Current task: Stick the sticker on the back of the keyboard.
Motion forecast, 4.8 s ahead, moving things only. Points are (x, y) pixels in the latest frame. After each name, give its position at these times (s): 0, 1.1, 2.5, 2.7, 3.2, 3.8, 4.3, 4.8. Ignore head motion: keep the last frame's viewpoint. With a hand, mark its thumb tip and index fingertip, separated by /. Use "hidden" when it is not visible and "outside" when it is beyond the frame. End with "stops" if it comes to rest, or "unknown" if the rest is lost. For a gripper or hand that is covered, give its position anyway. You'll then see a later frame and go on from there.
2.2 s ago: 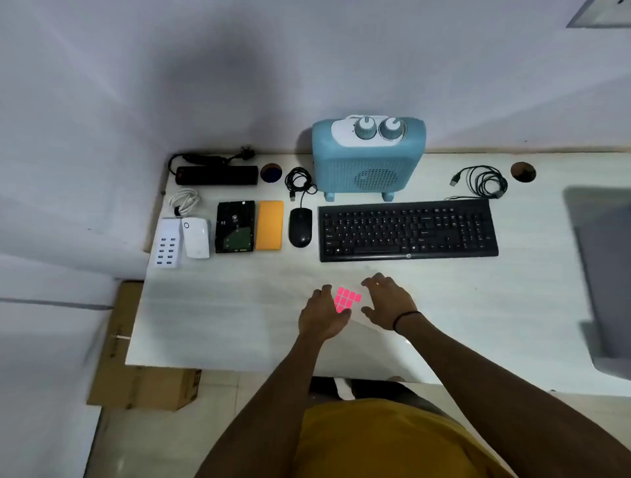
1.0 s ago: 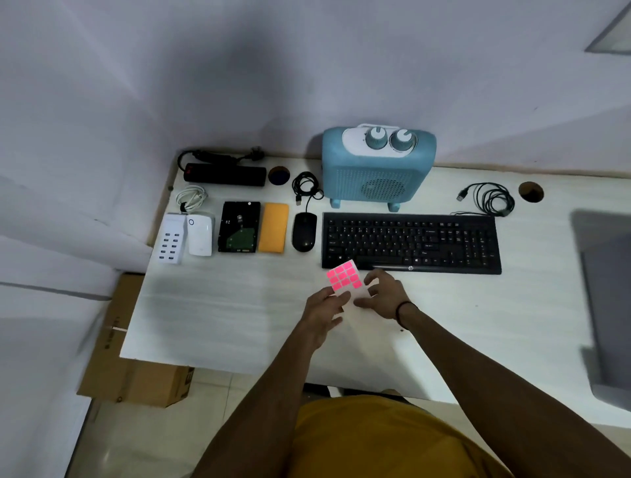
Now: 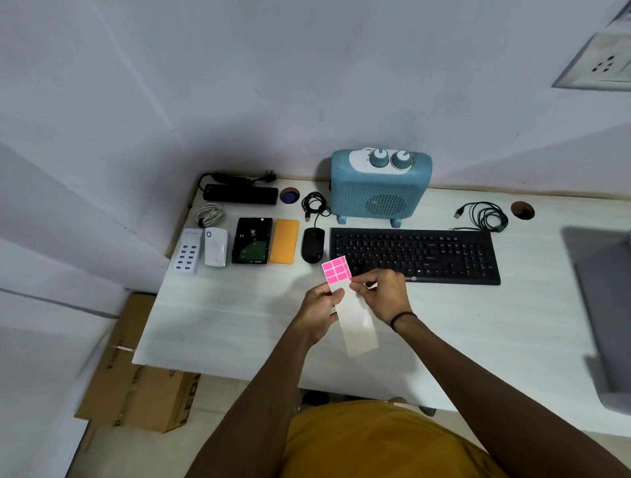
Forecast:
sheet of pink stickers: (349, 306) (356, 342) stops
black wired keyboard: (414, 256) (414, 256) (419, 271) (427, 249) (419, 267) (414, 275) stops
small pink sticker: (351, 279) (359, 279) (373, 260) (374, 242) (370, 249) (368, 272) (372, 273) (376, 274)
left hand: (341, 292)/(349, 286) (353, 281)/(355, 280) (371, 262)/(371, 261) (373, 242)/(375, 241) (367, 251)/(367, 249) (368, 274)/(364, 270) (380, 274)/(375, 273) (376, 274)/(366, 273)
right hand: (353, 286)/(353, 280) (360, 283)/(358, 281) (417, 259)/(418, 247) (417, 247)/(412, 234) (422, 281)/(408, 272) (416, 293)/(405, 286) (387, 279)/(392, 280) (378, 268)/(394, 278)

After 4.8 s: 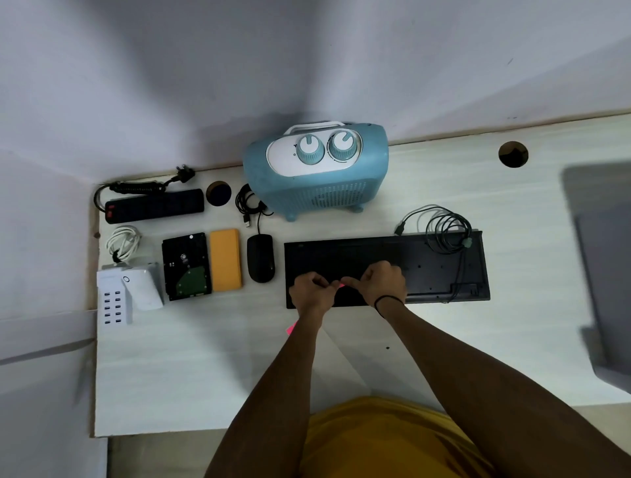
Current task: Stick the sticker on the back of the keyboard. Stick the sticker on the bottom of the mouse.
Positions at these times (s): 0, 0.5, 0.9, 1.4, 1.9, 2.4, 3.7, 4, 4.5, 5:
black wired keyboard: (386, 269) (386, 269) (384, 272) (383, 273) (408, 255) (373, 255) (383, 253) stops
left hand: (342, 282)/(330, 286) (344, 316)/(340, 292) (339, 305)/(336, 285) (343, 311)/(351, 283) (346, 263)/(345, 260) (347, 246)/(332, 235) (346, 292)/(349, 243) (324, 325)/(314, 303) (306, 384)/(305, 353) (306, 379)/(297, 348)
right hand: (342, 279)/(364, 287) (394, 282)/(396, 278) (452, 246)/(480, 247) (468, 240)/(468, 235) (449, 178)/(454, 175) (420, 196)/(433, 183) (374, 289)/(373, 236) (349, 327)/(347, 295) (314, 356)/(331, 344) (317, 355)/(322, 345)

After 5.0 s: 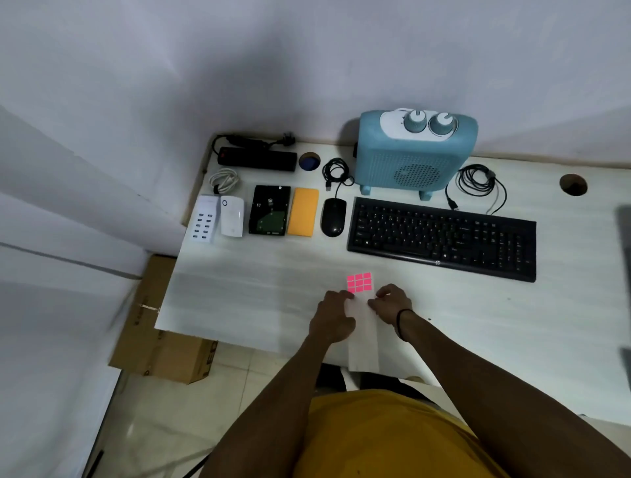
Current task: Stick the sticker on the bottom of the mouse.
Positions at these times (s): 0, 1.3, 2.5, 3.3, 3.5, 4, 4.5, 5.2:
sheet of pink stickers: (362, 321) (360, 309) (349, 313) stops
black wired mouse: (333, 217) (333, 217) (333, 217) (336, 212) (340, 209) (343, 210) (353, 198) (356, 196)
small pink sticker: (368, 288) (361, 276) (376, 274) (380, 229) (381, 216) (358, 192) (368, 178) (365, 179)
left hand: (354, 319)/(350, 294) (356, 284)/(363, 280) (330, 280)/(322, 275) (350, 213)/(336, 195) (343, 193)/(338, 193) (336, 197)/(352, 182) (347, 183)/(364, 168) (348, 179)/(367, 164)
right hand: (369, 301)/(374, 296) (362, 280)/(364, 274) (375, 275)/(375, 273) (383, 231)/(381, 230) (383, 216)/(381, 216) (361, 198)/(361, 193) (369, 180)/(370, 176) (365, 177)/(376, 169)

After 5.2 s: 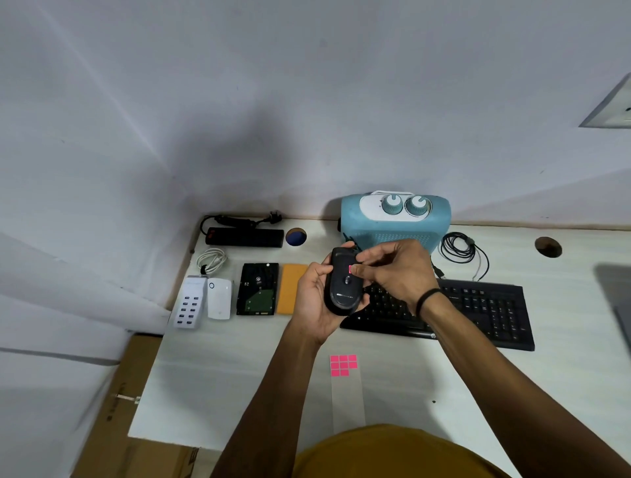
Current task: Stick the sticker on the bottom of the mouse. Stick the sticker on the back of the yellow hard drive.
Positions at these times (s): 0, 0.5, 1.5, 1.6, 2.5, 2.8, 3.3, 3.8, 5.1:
sheet of pink stickers: (347, 398) (347, 398) (347, 398) (347, 398) (347, 398) (347, 398) (347, 398) (350, 407) (367, 393)
black wired mouse: (344, 281) (346, 278) (322, 309) (322, 321) (325, 289) (323, 284) (321, 293) stops
small pink sticker: (351, 269) (346, 281) (337, 304) (335, 315) hidden hidden hidden hidden hidden
small pink sticker: (344, 373) (344, 373) (344, 373) (344, 373) (344, 373) (344, 373) (344, 373) (344, 372) (356, 356)
left hand: (334, 267)/(351, 248) (356, 264)/(349, 251) (324, 299)/(339, 281) (329, 310)/(333, 288) (332, 292)/(320, 280) (334, 276)/(318, 277) (339, 327)/(330, 318) (332, 380)/(332, 384) (353, 368)/(363, 369)
right hand: (351, 268)/(360, 258) (357, 269)/(357, 260) (341, 238)/(337, 261) (326, 248)/(328, 264) (318, 243)/(324, 242) (315, 249)/(325, 232) (342, 306)/(336, 303) (366, 418)/(354, 385) (357, 366)/(354, 358)

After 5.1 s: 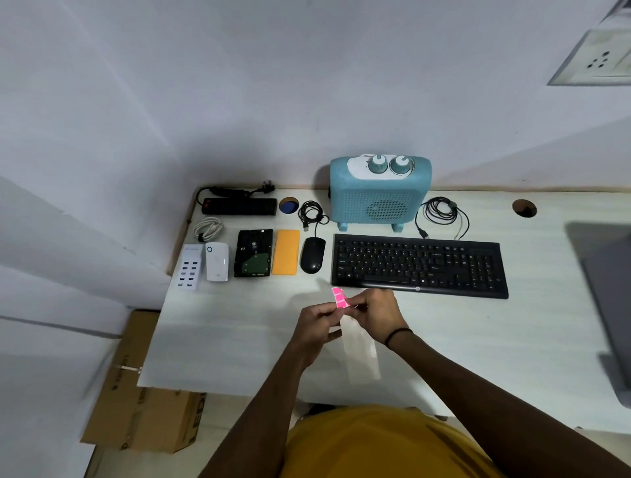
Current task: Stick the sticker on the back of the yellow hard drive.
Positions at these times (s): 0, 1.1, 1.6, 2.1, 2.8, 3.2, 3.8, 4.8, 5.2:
sheet of pink stickers: (356, 336) (337, 345) stops
yellow hard drive: (286, 252) (286, 252) (286, 252) (288, 250) (283, 225) (280, 235) (288, 231) (283, 241) (287, 269)
small pink sticker: (345, 305) (331, 299) (309, 265) (314, 261) (309, 220) (290, 212) hidden (288, 226) (292, 260)
left hand: (342, 310)/(351, 311) (299, 302)/(300, 306) (287, 255)/(279, 251) (297, 250)/(284, 235) (267, 209)/(281, 213) (260, 217)/(285, 216) (262, 214)/(280, 212) (262, 223)/(279, 224) (280, 253)/(278, 245)
right hand: (345, 308)/(343, 303) (330, 294)/(329, 296) (307, 262)/(306, 263) (313, 256)/(310, 256) (308, 215)/(305, 214) (285, 211)/(289, 205) (278, 209)/(286, 204) (287, 223)/(291, 219) (295, 259)/(299, 256)

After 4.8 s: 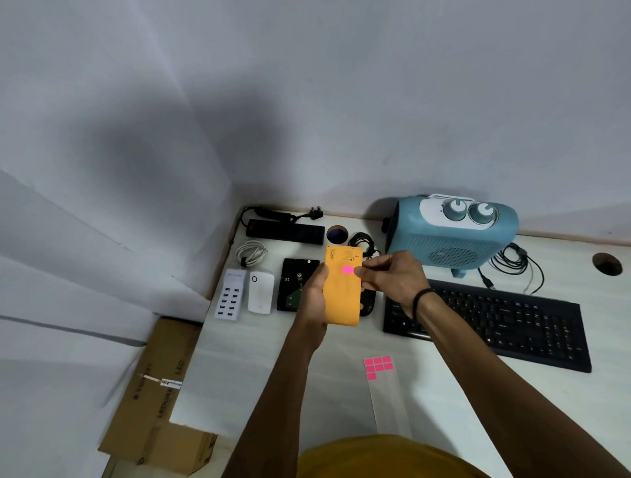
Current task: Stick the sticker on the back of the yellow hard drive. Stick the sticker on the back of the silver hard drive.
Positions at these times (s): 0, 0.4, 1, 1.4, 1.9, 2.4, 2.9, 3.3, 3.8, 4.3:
sheet of pink stickers: (387, 400) (387, 400) (387, 400) (387, 400) (387, 400) (390, 413) (392, 414) (396, 415) (407, 381) (393, 380)
yellow hard drive: (342, 286) (340, 314) (336, 285) stops
small pink sticker: (348, 269) (346, 301) hidden hidden hidden hidden hidden hidden hidden hidden
left hand: (327, 269)/(342, 270) (339, 300)/(335, 288) (354, 282)/(327, 277) (353, 288)/(325, 275) (359, 305)/(352, 291) (369, 376)/(366, 358) (376, 390)/(361, 371) (398, 394)/(387, 389) (397, 351)/(396, 344) (390, 346)/(392, 331)
right hand: (356, 273)/(360, 268) (353, 307)/(355, 301) (355, 316)/(361, 273) (361, 316)/(366, 270) (372, 317)/(375, 284) (402, 410)/(394, 386) (404, 429)/(396, 389) (410, 436)/(395, 389) (405, 353)/(401, 342) (395, 342)/(391, 334)

